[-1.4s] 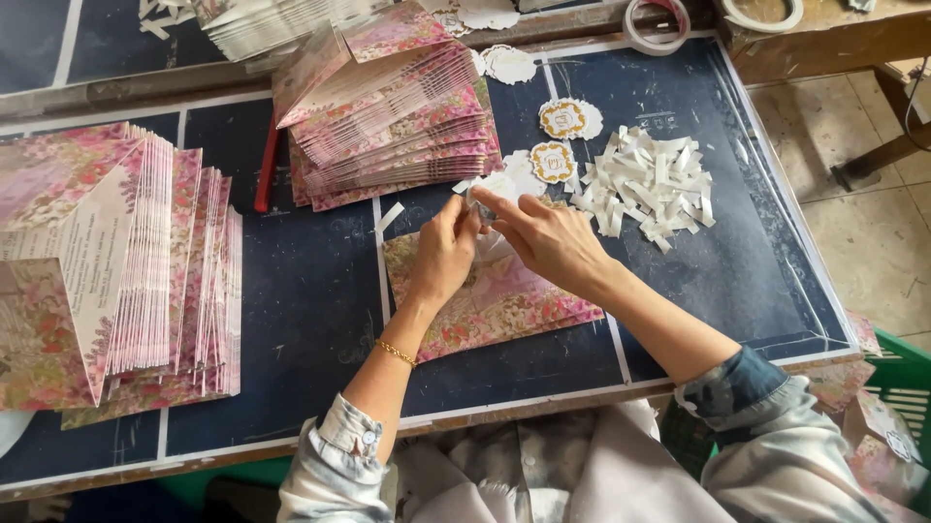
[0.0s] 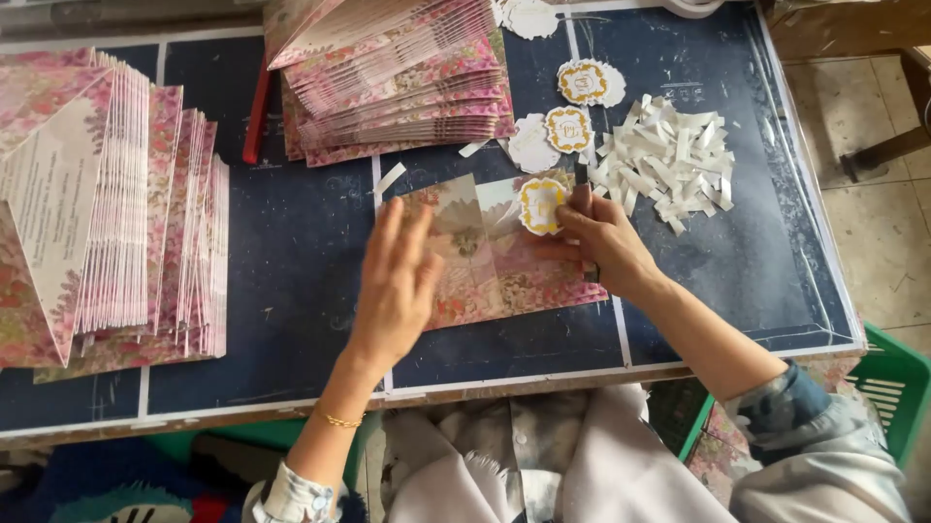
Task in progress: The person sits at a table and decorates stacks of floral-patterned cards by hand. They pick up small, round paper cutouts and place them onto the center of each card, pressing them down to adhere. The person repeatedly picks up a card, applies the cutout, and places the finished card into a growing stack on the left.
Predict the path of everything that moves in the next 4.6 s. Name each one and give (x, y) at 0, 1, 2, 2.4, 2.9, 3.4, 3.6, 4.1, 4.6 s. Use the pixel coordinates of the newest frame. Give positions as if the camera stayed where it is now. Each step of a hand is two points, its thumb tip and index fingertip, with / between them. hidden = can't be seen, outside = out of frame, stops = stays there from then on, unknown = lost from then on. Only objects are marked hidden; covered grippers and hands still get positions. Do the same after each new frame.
round gold-and-white paper cutout: (543, 206) (491, 229) stops
small pink craft knife: (583, 211) (528, 206) (516, 207) (518, 208) (514, 211) (515, 209) (521, 201) (550, 175) (513, 204)
left hand: (436, 253)/(429, 206) (478, 267)/(458, 214) (477, 264)/(458, 214) (475, 267)/(471, 222) (476, 267)/(472, 223) (475, 267)/(473, 222) (474, 263)/(458, 206) (467, 255)/(442, 195) (475, 262)/(473, 221)
right hand: (553, 200)/(564, 211) (510, 239)/(511, 215) (506, 234)/(514, 219) (500, 236)/(513, 226) (513, 233)/(525, 227) (505, 236)/(518, 226) (503, 234)/(500, 209) (530, 192)/(521, 187) (495, 222)/(509, 209)

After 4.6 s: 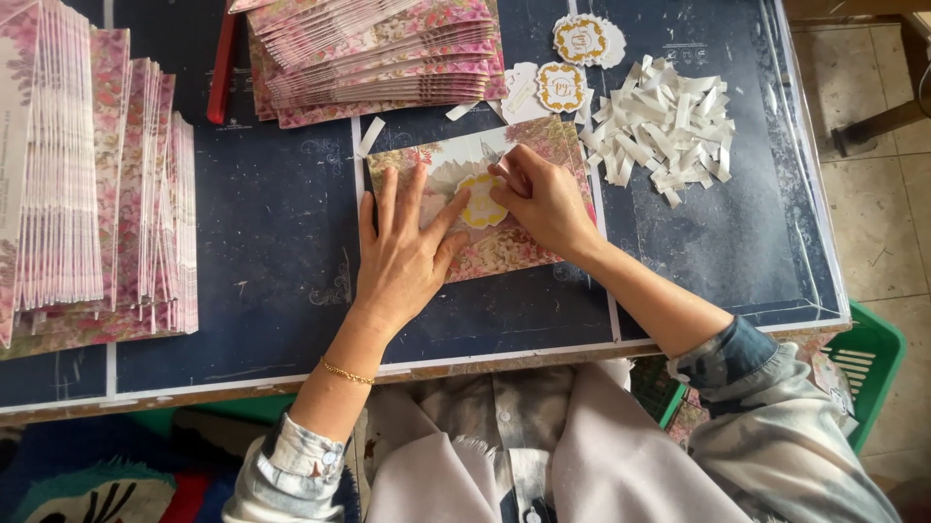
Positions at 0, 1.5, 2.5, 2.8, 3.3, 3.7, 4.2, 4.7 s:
floral gatefold card: hidden (406, 89) (481, 223) (471, 231) (475, 215) (430, 90) outside outside
floral gatefold card: hidden hidden hidden hidden (494, 295) (469, 235) (473, 220) (486, 211)
small pink craft knife: (509, 174) hidden (526, 180) (527, 195) (577, 200) (566, 197) (553, 194) (540, 190)
left hand: (470, 235)/(467, 192) (413, 160)/(406, 104) (456, 274)/(445, 287) (407, 290)/(384, 259) (378, 281)/(353, 240) (384, 277)/(369, 233) (387, 273)/(369, 230) (437, 277)/(416, 225)
right hand: (491, 194)/(506, 179) (485, 232)/(480, 212) (527, 198)/(524, 169) (502, 256)/(518, 162) (585, 219)/(582, 164) unknown

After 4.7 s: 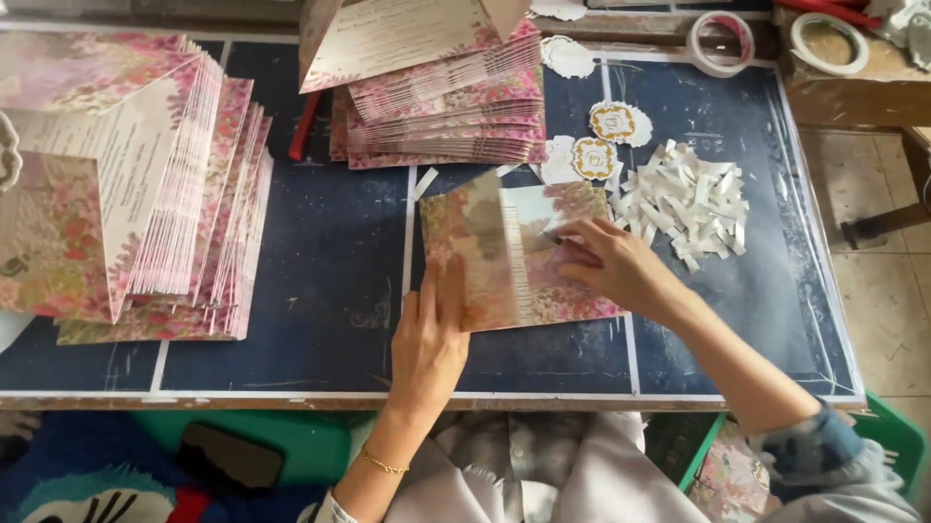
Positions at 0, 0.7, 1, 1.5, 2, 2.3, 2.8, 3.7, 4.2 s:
round gold-and-white paper cutout: (594, 158) (588, 154) (582, 149) (577, 149) (608, 153) (540, 199) (547, 199) (529, 192) (547, 230)
small pink craft knife: (570, 241) (605, 148) (614, 147) (632, 146) (651, 145) hidden hidden (541, 202) (589, 213)
left hand: (471, 309)/(460, 259) (531, 253)/(529, 248) (533, 221)/(532, 227) (536, 211)/(530, 213) (548, 198)/(537, 182) (533, 208)/(533, 171) (542, 207)/(539, 172) (531, 193)/(533, 177) (528, 240)/(531, 190)
right hand: (557, 272)/(561, 236) (586, 175)/(601, 161) (570, 166)/(604, 160) (561, 169)/(603, 162) (634, 150)/(647, 162) (576, 206)/(590, 184) (554, 234)/(568, 177) (560, 199)/(568, 199) (563, 226)/(579, 244)

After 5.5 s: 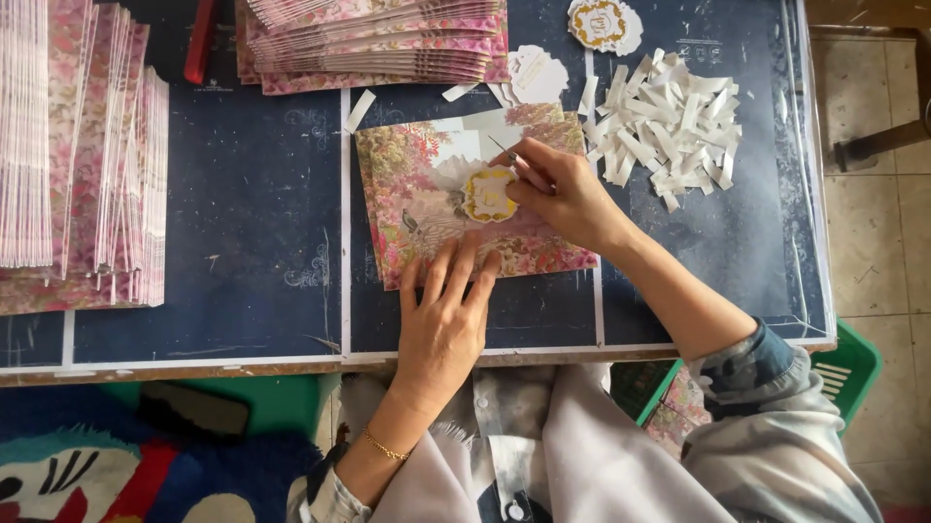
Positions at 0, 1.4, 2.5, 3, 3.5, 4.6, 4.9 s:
floral gatefold card: (477, 198) (477, 198) (481, 198) (506, 180) (475, 204) stops
small pink craft knife: (524, 166) (501, 173) (626, 132) (648, 155) (582, 158) (508, 159) (497, 167)
left hand: (485, 287)/(497, 255) (487, 286)/(495, 255) (403, 216)/(387, 187) (429, 219)/(389, 158) (417, 209)/(367, 158) (481, 241)/(435, 165) (469, 230)/(434, 164)
right hand: (510, 186)/(502, 169) (499, 197)/(512, 189) (566, 173)/(620, 159) (568, 176)/(616, 174) (546, 179)/(593, 171) (484, 196)/(518, 195) (482, 202)/(504, 196)

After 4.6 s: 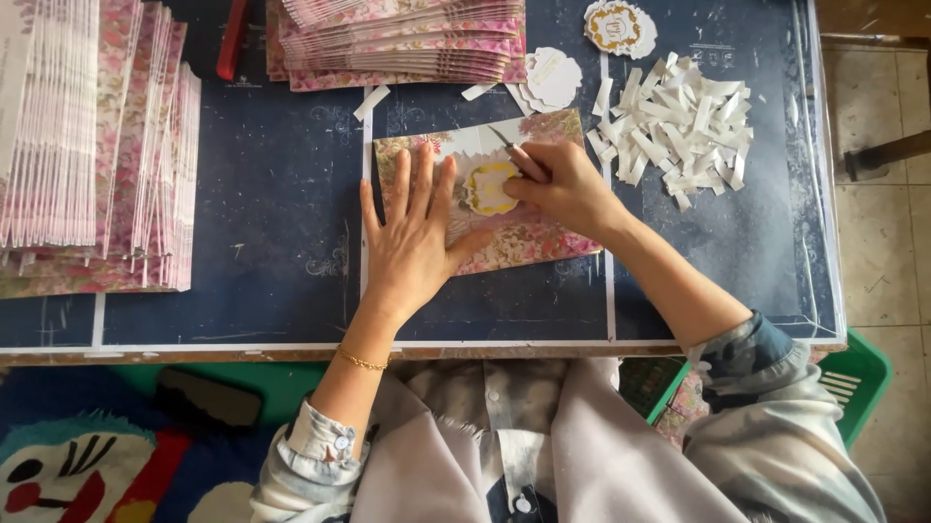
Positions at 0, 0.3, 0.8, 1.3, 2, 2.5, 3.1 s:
small pink craft knife: (522, 157) (511, 166) (505, 161) (501, 163) (477, 202) (484, 218) (481, 220)
left hand: (495, 236)/(452, 162) (483, 225)/(451, 161) (473, 216)/(451, 161) (474, 217)/(452, 161) (459, 214)/(463, 177) outside outside
right hand: (498, 193)/(531, 193) (496, 200)/(517, 194) (496, 197)/(505, 165) (498, 198)/(506, 171) (505, 218)/(494, 195) (493, 219)/(489, 195) (491, 218)/(492, 194)

